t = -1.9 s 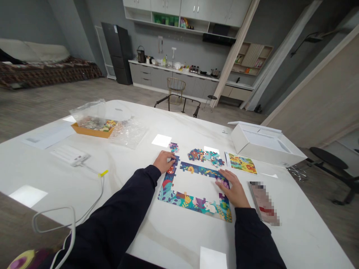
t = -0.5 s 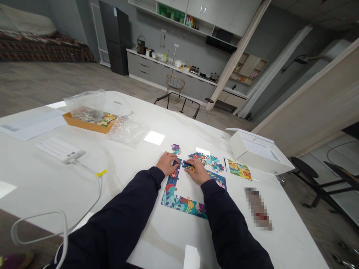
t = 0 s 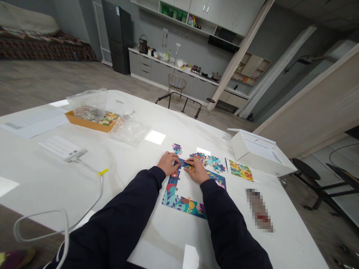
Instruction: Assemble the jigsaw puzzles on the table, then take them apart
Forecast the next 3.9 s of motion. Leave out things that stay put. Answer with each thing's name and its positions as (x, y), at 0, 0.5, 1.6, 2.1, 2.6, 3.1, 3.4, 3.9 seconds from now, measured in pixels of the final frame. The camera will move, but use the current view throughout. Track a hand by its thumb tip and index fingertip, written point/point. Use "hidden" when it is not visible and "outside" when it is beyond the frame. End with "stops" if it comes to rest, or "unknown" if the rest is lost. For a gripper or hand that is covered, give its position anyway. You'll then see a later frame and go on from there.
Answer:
right hand: (185, 168)/(183, 163) (185, 168)/(183, 163) (212, 179)/(211, 171) (184, 169)/(183, 159) stops

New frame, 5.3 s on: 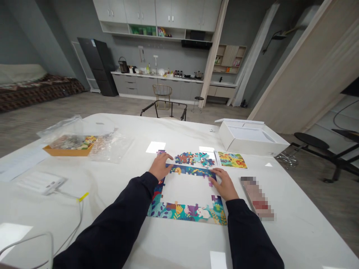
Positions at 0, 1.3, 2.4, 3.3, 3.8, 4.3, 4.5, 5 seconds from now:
dark multicolored puzzle piece: (160, 154) (145, 166) (148, 166) (156, 171) (169, 175) stops
left hand: (172, 165)/(173, 160) (149, 169)/(144, 162) (148, 171)/(149, 163) (156, 175)/(155, 169) (167, 180)/(169, 169) (168, 179)/(171, 177) stops
right hand: (211, 177)/(210, 171) (209, 171)/(207, 164) (208, 164)/(207, 159) (223, 181)/(223, 177) stops

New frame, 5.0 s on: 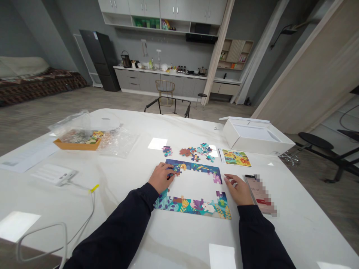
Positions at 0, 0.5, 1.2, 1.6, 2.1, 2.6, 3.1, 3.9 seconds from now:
reddish-brown puzzle piece: (184, 152) (184, 152) (184, 152) (184, 152) (184, 152) (184, 152) (185, 152) (176, 179)
left hand: (174, 175)/(176, 174) (173, 175)/(175, 166) (173, 174)/(174, 167) (173, 175)/(175, 168) (172, 173)/(174, 170) (176, 159)/(178, 154) (180, 157)/(183, 150) (170, 185)/(174, 174)

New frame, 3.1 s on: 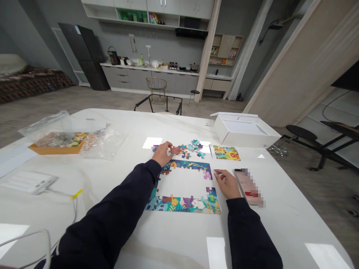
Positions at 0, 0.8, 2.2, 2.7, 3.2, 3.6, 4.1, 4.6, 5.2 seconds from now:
reddish-brown puzzle piece: (174, 150) (164, 178) (167, 181) (167, 181) (163, 182) (164, 179) stops
left hand: (170, 156)/(172, 148) (159, 185)/(162, 173) (165, 186)/(166, 175) (165, 186)/(166, 175) (161, 184)/(164, 180) (162, 184)/(165, 179) (162, 185)/(166, 181) (166, 174)/(168, 170) (175, 159)/(176, 150)
right hand: (216, 173)/(214, 171) (215, 174)/(215, 172) (183, 178)/(181, 169) (167, 180)/(174, 178) (171, 178)/(173, 177) (171, 179)/(172, 179) (171, 179)/(172, 180) (172, 179)/(172, 180) (177, 174)/(177, 174)

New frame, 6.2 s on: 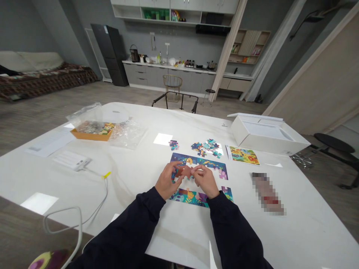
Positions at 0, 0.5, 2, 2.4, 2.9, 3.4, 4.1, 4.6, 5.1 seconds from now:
reddish-brown puzzle piece: (186, 172) (184, 173) (179, 182) stops
blue patterned puzzle piece: hidden hidden (195, 146) (195, 146) (195, 146) (197, 146) (195, 174) (192, 166) (190, 167)
left hand: (182, 176)/(183, 164) (181, 178)/(184, 171) (176, 186)/(181, 185) (179, 186)/(180, 185) (191, 155)/(189, 151) (196, 151)/(196, 144) (183, 178)/(187, 168) stops
right hand: (190, 170)/(194, 173) (190, 170)/(194, 173) (191, 174)/(191, 176) (189, 176)/(190, 177) (230, 166)/(234, 176) (232, 166)/(235, 175) (193, 171)/(196, 171) (192, 163)/(196, 162) (191, 165)/(195, 167)

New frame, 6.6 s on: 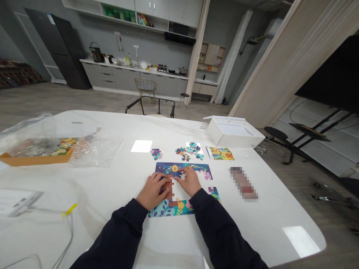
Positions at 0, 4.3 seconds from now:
right hand: (176, 177)/(179, 172) (192, 162)/(195, 155)

